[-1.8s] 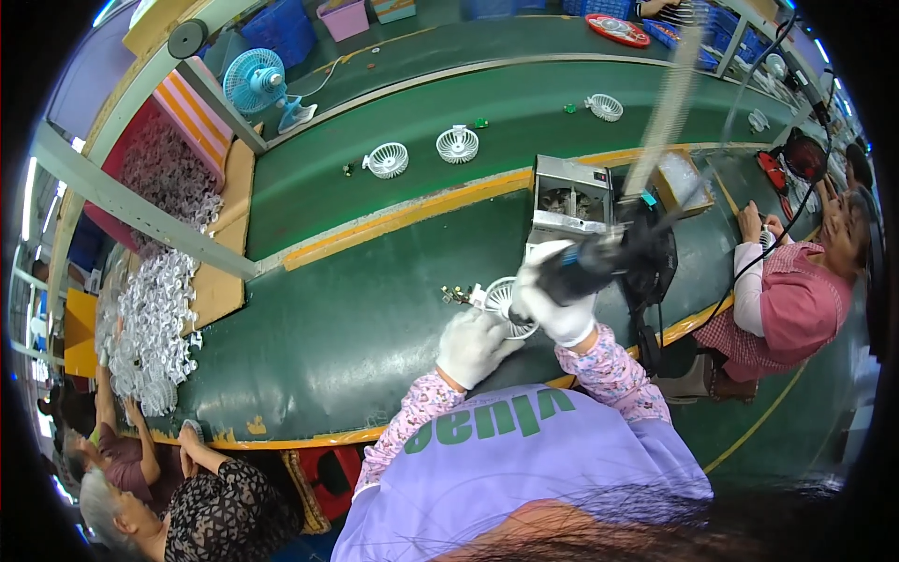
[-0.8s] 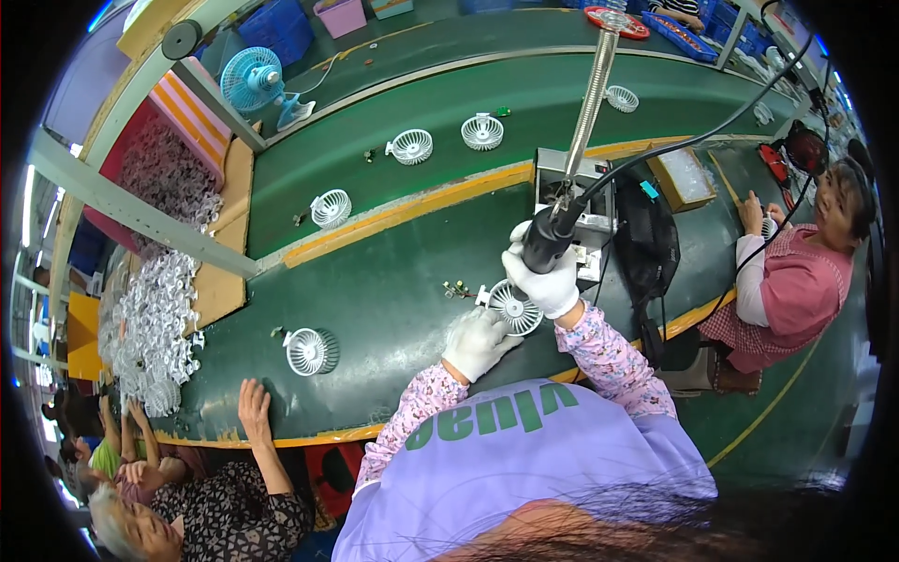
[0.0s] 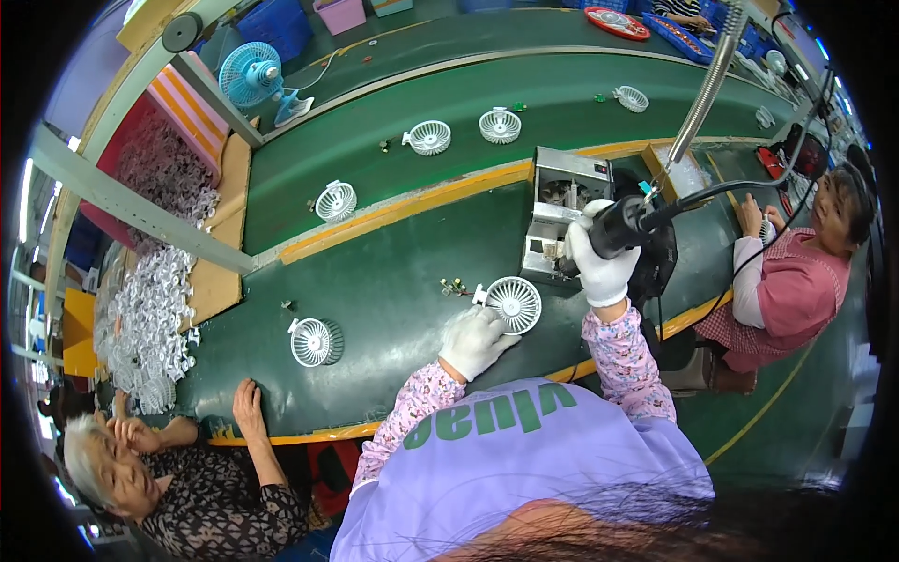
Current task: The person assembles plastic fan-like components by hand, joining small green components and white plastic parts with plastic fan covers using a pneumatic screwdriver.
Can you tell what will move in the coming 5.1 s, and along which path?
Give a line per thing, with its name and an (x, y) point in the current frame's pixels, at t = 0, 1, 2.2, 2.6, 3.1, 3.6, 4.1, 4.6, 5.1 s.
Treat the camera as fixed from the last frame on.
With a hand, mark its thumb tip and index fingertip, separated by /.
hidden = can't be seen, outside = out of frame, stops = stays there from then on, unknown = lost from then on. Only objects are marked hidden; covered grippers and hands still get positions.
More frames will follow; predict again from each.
black powered screwdriver: (615, 229) (546, 274) (596, 271) (602, 270) (619, 227) (568, 249) (541, 261) (606, 226) (583, 246)
white fan cover with circuit board: (511, 305) (505, 304) (428, 222) (430, 169) (433, 233) (433, 233) (433, 233) (433, 233) (440, 229)
white fan cover with circuit board: hidden hidden (464, 292) (464, 292) (477, 284) (511, 313) stops
left hand: (515, 339)/(500, 335) (517, 337)/(507, 329) (436, 227)/(433, 232) (427, 197)/(419, 177) (467, 313)/(464, 299) (509, 346)/(495, 333) (513, 347)/(501, 331) (456, 278)/(448, 260) (464, 273)/(462, 255)
right hand: (568, 230)/(584, 211) (499, 292)/(506, 262) (560, 276)/(566, 239) (562, 279)/(568, 244) (564, 229)/(587, 205) (519, 262)/(534, 240) (498, 277)/(507, 258) (554, 230)/(575, 204) (530, 260)/(545, 234)

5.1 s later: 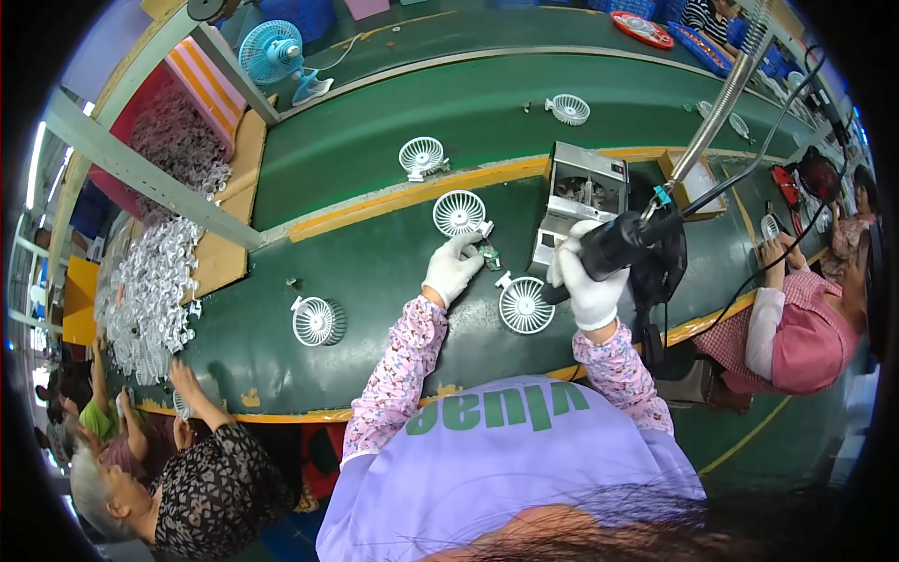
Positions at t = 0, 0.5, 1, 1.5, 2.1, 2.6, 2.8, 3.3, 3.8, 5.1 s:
black powered screwdriver: (610, 249) (551, 283) (568, 277) (607, 276) (624, 276) (622, 271) (628, 268) (631, 232) (631, 226) (634, 242)
white fan cover with circuit board: (459, 214) (459, 214) (468, 230) (470, 236) (470, 236) (311, 190) (314, 177) stops
white fan cover with circuit board: (527, 305) (527, 305) (527, 305) (527, 305) (501, 299) (420, 135) stops
white fan cover with circuit board: (315, 320) (315, 320) (315, 320) (315, 320) (315, 320) (315, 320) (315, 320) (312, 320) (509, 297) (527, 306)
white fan cover with circuit board: hidden hidden hidden hidden hidden (258, 307) (258, 307) (275, 333) (455, 284) (480, 278)
left hand: (480, 260)/(478, 241) (479, 255)/(481, 246) (462, 295)/(467, 286) (450, 301)/(454, 292) (508, 331)/(506, 306) (327, 204)/(319, 193) (334, 218)/(320, 203) (323, 351)/(304, 332) (502, 333)/(489, 315) (523, 339)/(507, 324)
right hand: (555, 257)/(573, 232) (504, 294)/(512, 274) (521, 298)/(527, 267) (555, 291)/(567, 259) (576, 286)/(592, 253) (580, 283)/(592, 250) (591, 271)/(601, 244) (576, 232)/(598, 204) (575, 226)/(592, 207) (572, 238)/(596, 216)

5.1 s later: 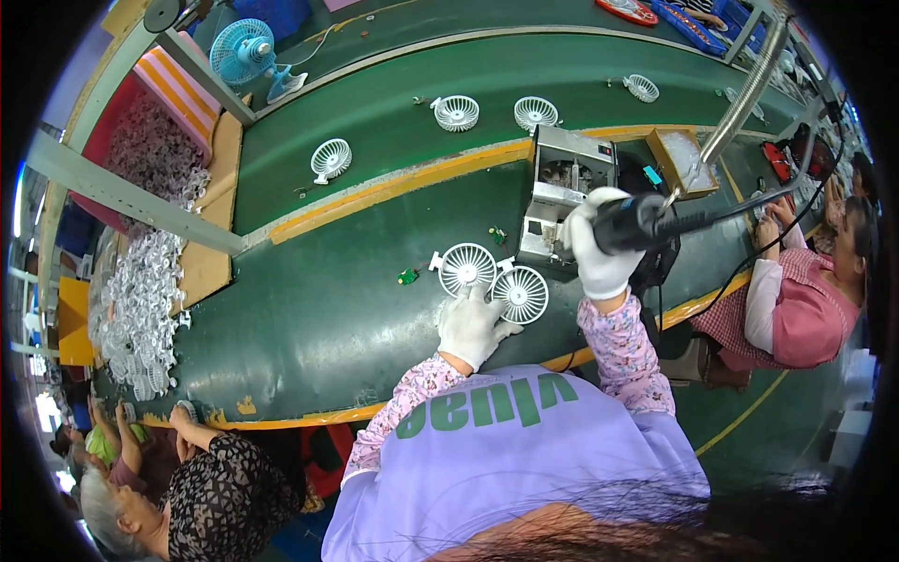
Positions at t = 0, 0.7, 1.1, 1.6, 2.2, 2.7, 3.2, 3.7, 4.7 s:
black powered screwdriver: (627, 226) (529, 267) (622, 238) (572, 230) (563, 241) (556, 290) (550, 297) (621, 219) (577, 252)
white fan cover with circuit board: (518, 295) (506, 308) (522, 334) (528, 337) (522, 331) (519, 334) (516, 337) (526, 349) (465, 341)
white fan cover with circuit board: (468, 270) (463, 270) (484, 290) (495, 290) (488, 285) (484, 284) (483, 286) (496, 298) (428, 294)
left hand: (516, 329)/(499, 314) (516, 327)/(500, 309) (513, 361)/(508, 337) (518, 363)/(514, 337) (519, 358)/(512, 333) (520, 352)/(511, 328) (519, 352)/(512, 326) (521, 365)/(520, 340) (494, 340)/(485, 316)
right hand: (561, 224)/(586, 200) (488, 284)/(495, 260) (593, 230)/(586, 219) (516, 244)/(530, 218) (516, 255)/(524, 228) (508, 306)/(518, 281) (501, 311)/(508, 294) (564, 220)/(586, 198) (534, 262)/(539, 233)

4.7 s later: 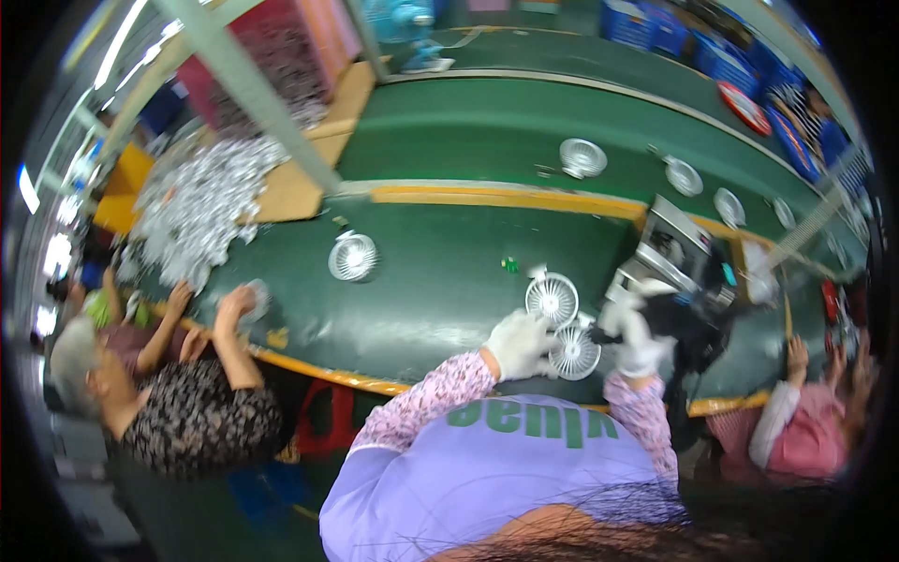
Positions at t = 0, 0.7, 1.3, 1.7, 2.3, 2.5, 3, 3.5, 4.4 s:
black powered screwdriver: (663, 316) (715, 308) (673, 318) (646, 323) (709, 318) (704, 298) (626, 322) (694, 321) (625, 291)
white fan cover with circuit board: (573, 351) (578, 146) stops
white fan cover with circuit board: (551, 299) (508, 145) stops
white fan cover with circuit board: (353, 257) (364, 250) (590, 337) (591, 337) (599, 349) (601, 352) (595, 354) (598, 373) (598, 380)
white fan cover with circuit board: hidden (330, 263) (623, 295) (615, 297) (620, 305) (616, 304) (597, 304) (608, 319) (603, 328)
left hand: (551, 370)/(551, 345) (377, 278)/(358, 270) (566, 366)/(560, 345) (567, 368)/(562, 345) (567, 379)/(565, 354) (569, 380)/(565, 357) (569, 379)/(564, 359) (558, 400)/(563, 374) (555, 404)/(560, 379)
right hand: (625, 311)/(639, 287) (677, 288)/(697, 271) (623, 307)/(645, 292) (604, 319)/(624, 300) (656, 297)/(690, 278) (658, 284)/(682, 269) (584, 320)/(601, 303) (637, 308)/(671, 286) (582, 290)/(597, 274)

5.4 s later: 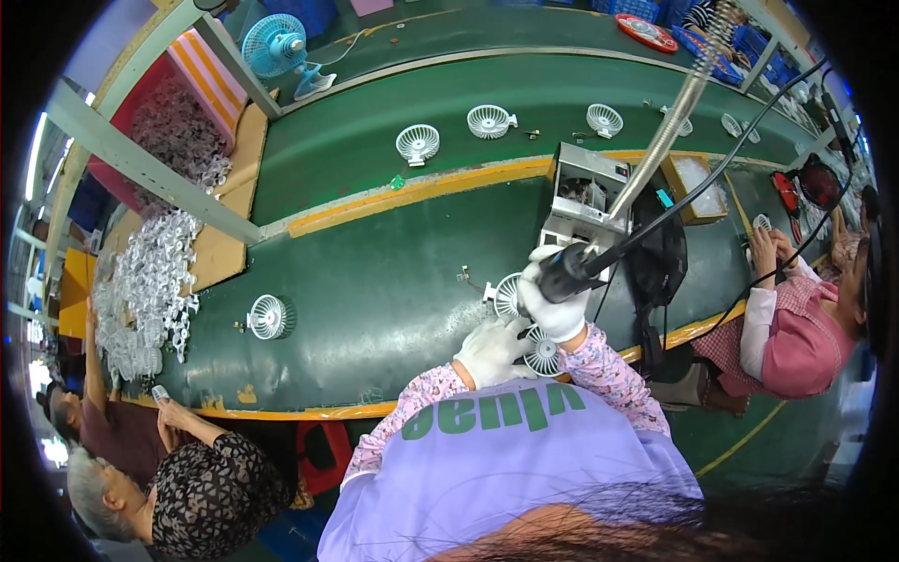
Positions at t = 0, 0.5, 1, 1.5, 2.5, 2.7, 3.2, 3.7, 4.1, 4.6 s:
black powered screwdriver: (567, 273) (524, 282) (504, 242) (493, 238) (485, 239) (487, 239) (484, 241) (489, 240) (488, 240) (517, 249)
white fan cover with circuit board: (545, 350) (540, 356) (444, 119) stops
white fan cover with circuit board: (517, 299) (510, 299) (391, 137) stops
left hand: (529, 376)/(527, 349) (523, 374)/(520, 346) (376, 243)/(354, 224) (426, 261)/(420, 236) unknown
right hand: (517, 286)/(530, 258) (487, 298)/(493, 272) (477, 293)/(481, 272) (465, 288)/(475, 293) (461, 293)/(472, 294) (461, 292)/(472, 293) (460, 294)/(471, 295) (462, 293)/(472, 294) (462, 295)/(473, 295) (470, 296)/(479, 299)

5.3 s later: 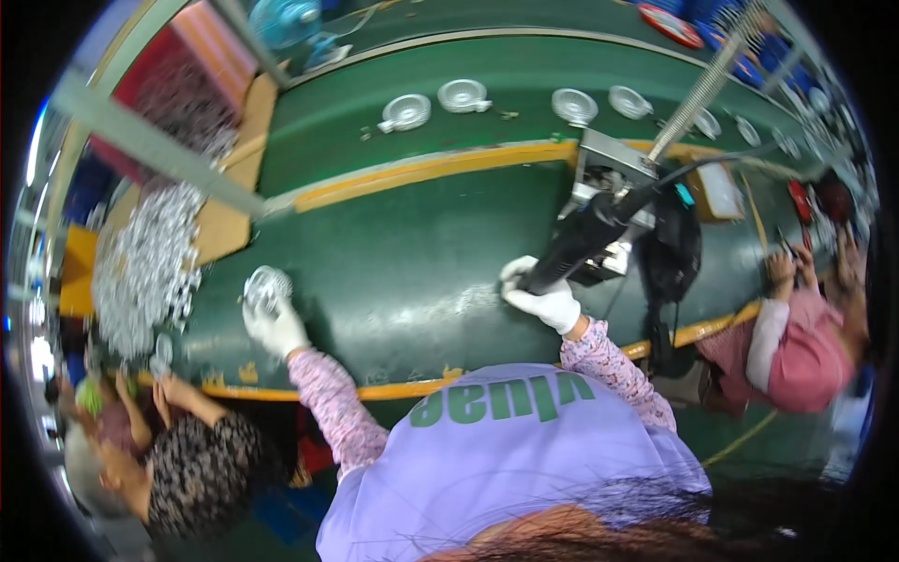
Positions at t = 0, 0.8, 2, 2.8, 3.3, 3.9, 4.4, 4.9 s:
black powered screwdriver: (573, 246) (642, 228) (593, 255) (658, 230) (563, 261) (664, 230) (577, 255) (607, 256)
white fan cover with circuit board: (267, 289) (522, 287) (536, 286) (536, 294) (535, 299) (554, 325) (552, 328) (556, 334)
white fan cover with circuit board: hidden (439, 267) (482, 264) (484, 267) (486, 266) (516, 282) (517, 282) (523, 288)
left hand: (281, 295)/(266, 295) (511, 319)/(511, 304) (529, 318)/(520, 293) (532, 328)/(515, 311) (534, 326)/(519, 305) (538, 356)/(531, 331) (538, 357)/(534, 331) (537, 363)/(535, 337)
right hand: (507, 298)/(506, 275) (591, 231)/(606, 214) (548, 257)/(563, 241) (604, 223)/(624, 207) (519, 270)/(529, 249) (609, 218)/(635, 201) (526, 261)/(540, 241) (550, 260)/(572, 231)

